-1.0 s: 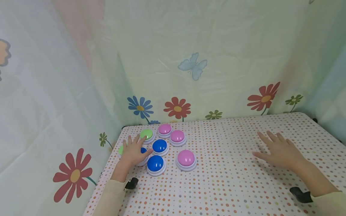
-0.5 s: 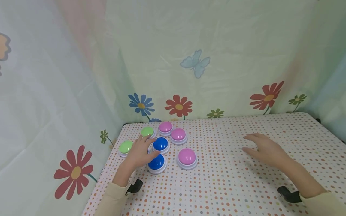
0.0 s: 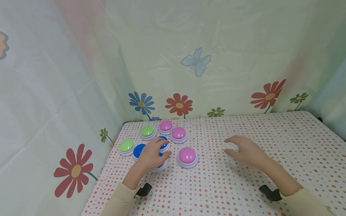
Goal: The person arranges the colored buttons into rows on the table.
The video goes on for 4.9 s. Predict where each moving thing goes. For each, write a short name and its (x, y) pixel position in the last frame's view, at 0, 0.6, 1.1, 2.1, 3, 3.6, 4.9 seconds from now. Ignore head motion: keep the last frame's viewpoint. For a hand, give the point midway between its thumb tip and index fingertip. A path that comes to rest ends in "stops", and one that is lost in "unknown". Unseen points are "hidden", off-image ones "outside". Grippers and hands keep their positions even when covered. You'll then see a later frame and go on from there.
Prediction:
pink dome button: (187, 156) (187, 156) (187, 156) (187, 155) (193, 148) (197, 137) (199, 125)
left hand: (178, 147) (186, 151) (191, 155) (193, 155) (199, 147) (203, 137) (205, 126)
right hand: (233, 146) (215, 152) (205, 154) (198, 155) (205, 148) (207, 137) (210, 125)

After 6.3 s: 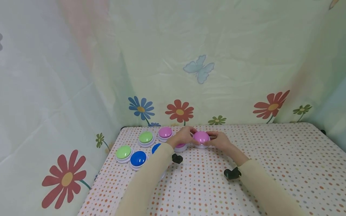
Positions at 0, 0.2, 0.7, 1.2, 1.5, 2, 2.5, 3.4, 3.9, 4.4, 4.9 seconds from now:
pink dome button: (180, 146) (180, 146) (180, 146) (180, 146) (180, 146) (177, 142) (177, 143) (183, 135) (200, 130) (213, 130) (220, 130)
left hand: (207, 138) (207, 138) (201, 133) (189, 131) (183, 135) (183, 140) (183, 141) (188, 135) (204, 130) (216, 129) (223, 131)
right hand: (212, 138) (212, 137) (213, 135) (198, 133) (192, 135) (188, 138) (187, 141) (191, 134) (207, 129) (219, 128) (226, 129)

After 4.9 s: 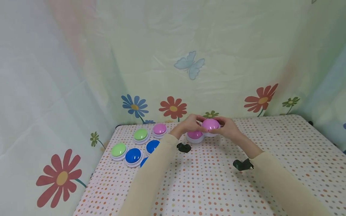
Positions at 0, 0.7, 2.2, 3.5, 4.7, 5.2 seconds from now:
pink dome button: (211, 125) (213, 130) (214, 133) stops
left hand: (215, 126) (218, 129) (218, 133) (209, 128) (164, 147) (156, 156)
right hand: (218, 124) (222, 128) (223, 132) (220, 127) (185, 142) (173, 153)

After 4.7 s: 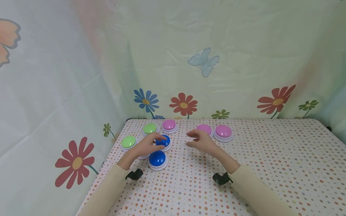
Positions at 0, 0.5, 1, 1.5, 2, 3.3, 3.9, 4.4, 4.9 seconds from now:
blue dome button: (157, 160) (157, 160) (157, 160) (157, 159) (160, 159) (172, 153) (188, 143) (207, 131) (224, 124)
left hand: (173, 143) (165, 151) (165, 155) (167, 158) (169, 159) (179, 153) (195, 142) (213, 132) (231, 123)
right hand: (194, 139) (181, 149) (176, 155) (170, 158) (169, 158) (180, 153) (197, 142) (215, 132) (233, 124)

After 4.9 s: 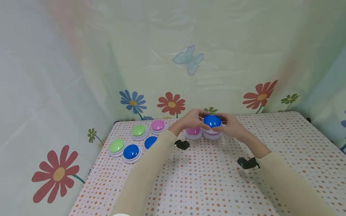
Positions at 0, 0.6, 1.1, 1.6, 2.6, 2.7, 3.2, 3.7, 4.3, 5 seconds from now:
blue dome button: (212, 122) (226, 120) (231, 123) (232, 126) (232, 129) stops
left hand: (219, 121) (232, 120) (237, 123) (237, 125) (238, 129) (237, 129) (237, 130) (237, 130) (229, 122) (191, 122)
right hand: (221, 122) (236, 120) (239, 122) (240, 125) (242, 128) (241, 128) (241, 129) (241, 129) (242, 126) (213, 123)

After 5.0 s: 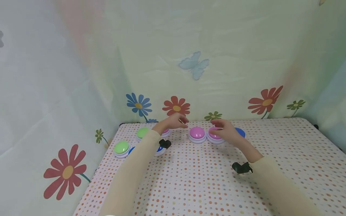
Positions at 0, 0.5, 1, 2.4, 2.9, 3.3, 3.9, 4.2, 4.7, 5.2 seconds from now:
blue dome button: (159, 149) (159, 149) (159, 149) (156, 145) (160, 143) (171, 138) (190, 133) (202, 131) (217, 129) (232, 127)
left hand: (195, 125) (177, 131) (167, 137) (163, 144) (167, 142) (176, 137) (196, 132) (207, 130) (221, 128) (237, 125)
right hand: (217, 127) (196, 132) (181, 140) (167, 143) (170, 142) (181, 137) (200, 133) (212, 131) (226, 128) (241, 126)

